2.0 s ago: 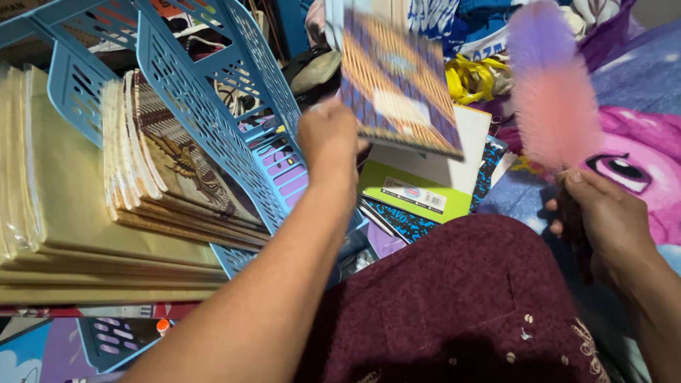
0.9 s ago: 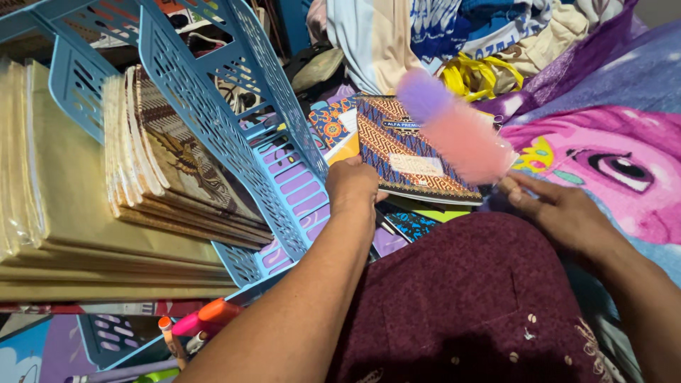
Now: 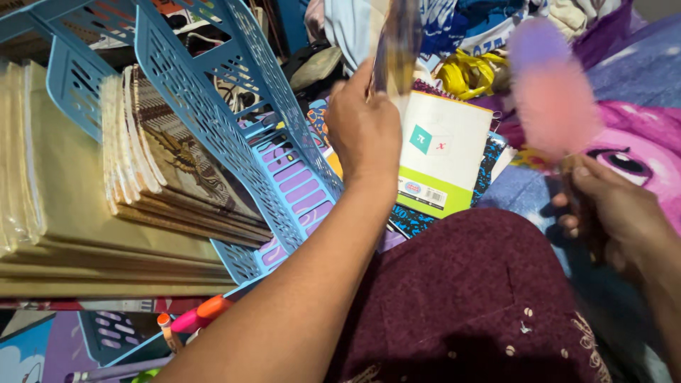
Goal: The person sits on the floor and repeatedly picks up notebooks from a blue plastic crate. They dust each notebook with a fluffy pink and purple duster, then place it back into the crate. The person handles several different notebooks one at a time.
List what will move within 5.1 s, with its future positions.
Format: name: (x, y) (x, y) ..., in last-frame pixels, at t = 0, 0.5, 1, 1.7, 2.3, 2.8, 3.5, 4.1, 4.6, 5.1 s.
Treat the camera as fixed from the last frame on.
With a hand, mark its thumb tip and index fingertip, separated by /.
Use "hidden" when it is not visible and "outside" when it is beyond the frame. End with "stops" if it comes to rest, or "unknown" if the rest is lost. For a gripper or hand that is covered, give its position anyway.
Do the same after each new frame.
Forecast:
pink and purple feather duster: (553, 106) (476, 127) (487, 127) (562, 88) (448, 156) (463, 137) (465, 169) (475, 309) stops
brown and navy batik notebook: (396, 48) (394, 141) (397, 142) (419, 60) (414, 152) (413, 151) (418, 98) (225, 99) (175, 108) (164, 150)
left hand: (373, 101)/(373, 65) (399, 192)/(413, 179) (399, 197)/(410, 189) (361, 122)/(376, 79) (365, 172)/(370, 158) (362, 173)/(364, 151) (361, 225)/(366, 161) (132, 306)/(73, 252) (129, 291)/(101, 252) (58, 311)/(45, 272)
right hand: (577, 172)/(558, 164) (547, 194)/(529, 182) (540, 194)/(533, 175) (584, 162)/(580, 145) (515, 209)/(505, 194) (518, 194)/(520, 171) outside/(455, 9) (128, 199)/(129, 169) (93, 206)/(92, 187) (175, 257)/(166, 243)

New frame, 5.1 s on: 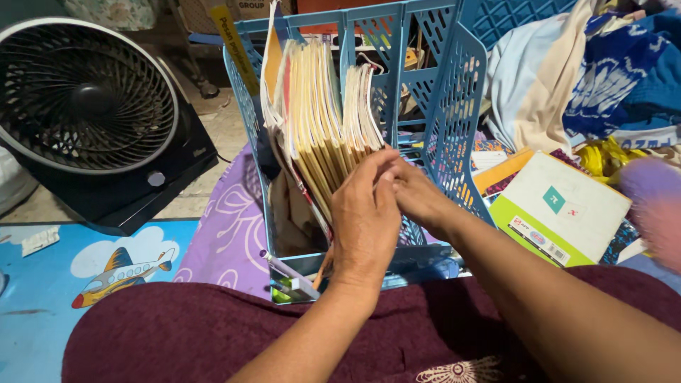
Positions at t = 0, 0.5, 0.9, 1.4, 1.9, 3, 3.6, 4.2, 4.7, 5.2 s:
pink and purple feather duster: (664, 213) (664, 213) outside (606, 188) (594, 184) (615, 198) (648, 185) outside (602, 210) (597, 198)
brown and navy batik notebook: (372, 117) (380, 129) stops
green and white Matematika notebook: (559, 211) (559, 211) (559, 211) (559, 211) (559, 211) (533, 174) (542, 175) (584, 114) (565, 191) (559, 192)
left hand: (385, 170)/(391, 148) (404, 176)/(410, 162) (527, 181)/(543, 176) (533, 219)/(559, 208) (529, 224)/(548, 208) (509, 176)/(510, 165) (509, 180)/(508, 167) (550, 138)/(554, 117) (541, 219)/(555, 220) (537, 222)/(551, 223)
right hand: (384, 184)/(373, 174) (488, 175)/(478, 162) outside (648, 263)/(647, 249) (644, 255)/(647, 247) (666, 270)/(653, 258) (679, 258)/(679, 246) outside outside/(676, 279) outside/(661, 259)

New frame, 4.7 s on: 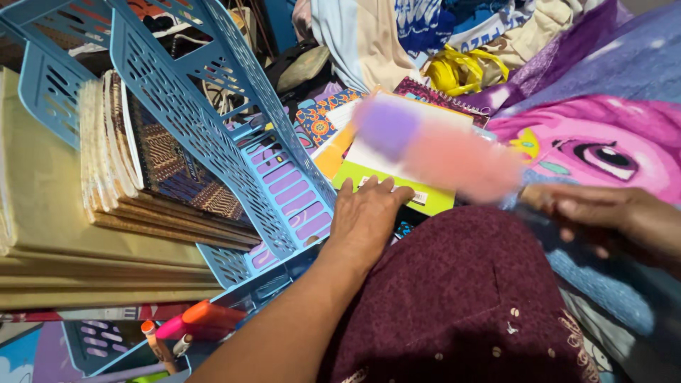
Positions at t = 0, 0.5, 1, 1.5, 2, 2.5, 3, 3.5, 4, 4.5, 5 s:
pink and purple feather duster: (452, 157) (431, 151) (423, 162) (618, 62) (447, 170) (451, 155) (369, 251) stops
green and white Matematika notebook: (404, 157) (400, 159) (403, 157) (431, 56) (393, 152) (396, 151) (386, 129) (351, 110) (122, 120) (119, 122) (153, 190)
left hand: (391, 202)/(409, 194) (390, 205)/(407, 198) (393, 205)/(409, 198) (364, 112)/(371, 82) (357, 168)/(363, 153) (359, 165)/(367, 153) (357, 164)/(350, 143) (279, 298)/(299, 250) (105, 307)/(55, 251) (81, 344)/(44, 299) (98, 349)/(75, 302)
right hand: (566, 205)/(542, 197) (539, 198)/(520, 187) (526, 196)/(503, 184) (638, 143)/(621, 128) (543, 211)/(521, 199) (531, 205)/(513, 188) (600, 110)/(587, 110) (351, 27)/(343, 30) (53, 152)/(38, 115) (105, 185)/(101, 167) (167, 239)/(160, 229)

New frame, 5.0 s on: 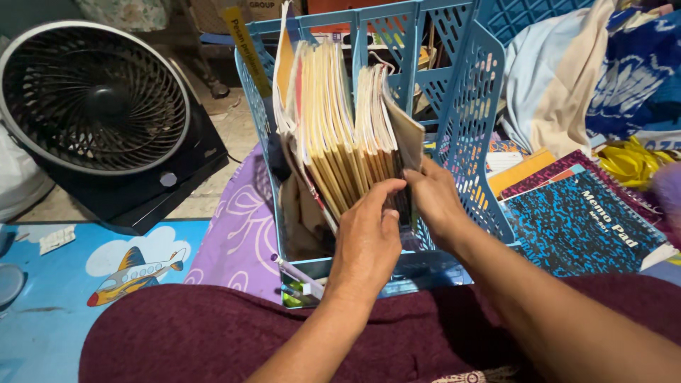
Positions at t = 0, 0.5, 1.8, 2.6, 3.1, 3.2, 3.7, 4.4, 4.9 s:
pink and purple feather duster: (671, 202) (671, 202) (671, 202) (671, 202) outside outside outside outside outside
blue and black spiral memo pad: (580, 223) (580, 223) (580, 223) (580, 223) (580, 223) (580, 223) (580, 223) (605, 190) (663, 177)
left hand: (392, 210)/(399, 178) (406, 208)/(417, 184) (411, 199)/(416, 172) (460, 199)/(478, 182) (555, 239)/(591, 226) (551, 245)/(592, 231) (525, 250)/(576, 234) (580, 193)/(608, 176) (594, 153)/(605, 130)
right hand: (407, 172)/(396, 165) (419, 181)/(417, 166) (410, 189)/(411, 170) (617, 197)/(610, 184) outside outside outside outside outside

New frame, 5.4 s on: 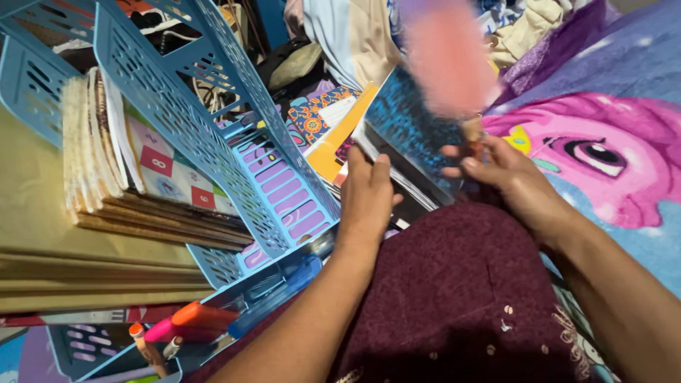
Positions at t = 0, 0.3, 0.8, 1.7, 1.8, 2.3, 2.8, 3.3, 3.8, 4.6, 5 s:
pink and purple feather duster: (449, 59) (397, 108) (452, 148) (462, 144) (506, 132) (584, 83) (498, 135) (494, 125) (535, 99) (439, 159) (433, 158)
blue and black spiral memo pad: (415, 133) (423, 152) (404, 164) (411, 161) (416, 151) (395, 144) (395, 150) (392, 151) (395, 141) (374, 155) (378, 155)
left hand: (383, 155)/(372, 143) (406, 158)/(370, 144) (380, 193)/(353, 176) (388, 186)/(373, 170) (387, 179)/(382, 168) (408, 166)/(433, 146) (398, 199)/(418, 186) (398, 199)/(416, 188) (395, 168)/(421, 146) (343, 164)/(347, 145) (345, 164)/(349, 146)
right hand: (468, 161)/(459, 140) (443, 177)/(430, 165) (525, 204)/(516, 196) (526, 201)/(518, 191) (556, 191)/(554, 187) (628, 167)/(603, 168) (576, 193)/(567, 182) (565, 190)/(559, 177) (590, 175)/(580, 163) (534, 215)/(515, 202) (533, 213)/(513, 198)

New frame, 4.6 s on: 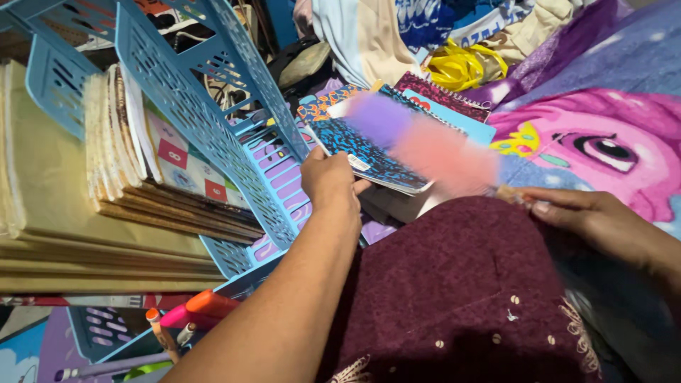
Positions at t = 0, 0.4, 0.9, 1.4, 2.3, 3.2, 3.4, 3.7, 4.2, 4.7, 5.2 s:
pink and purple feather duster: (438, 151) (431, 150) (558, 115) hidden hidden (401, 186) (401, 186) (401, 186) (401, 186) (551, 117) (479, 121)
blue and black spiral memo pad: (372, 147) (375, 147) (388, 127) (382, 82) (280, 107) (237, 144) (233, 160) (224, 154) (253, 166) stops
left hand: (342, 157)/(346, 138) (344, 157)/(348, 139) (342, 163)/(331, 139) (285, 233)/(290, 179) (208, 309)/(177, 255) (147, 297)/(128, 264) (146, 298)/(122, 257) (160, 292)/(140, 248) (187, 249)/(191, 223) (409, 201)/(426, 175) (386, 220)/(405, 183)
right hand: (533, 206)/(514, 194) (531, 204)/(512, 189) (595, 156)/(602, 143) outside (204, 85)/(186, 36) (195, 203)/(199, 156) (190, 243)/(188, 203) (199, 230)/(201, 184) (349, 149)/(345, 118) (563, 197)/(602, 173) (539, 201)/(550, 167)

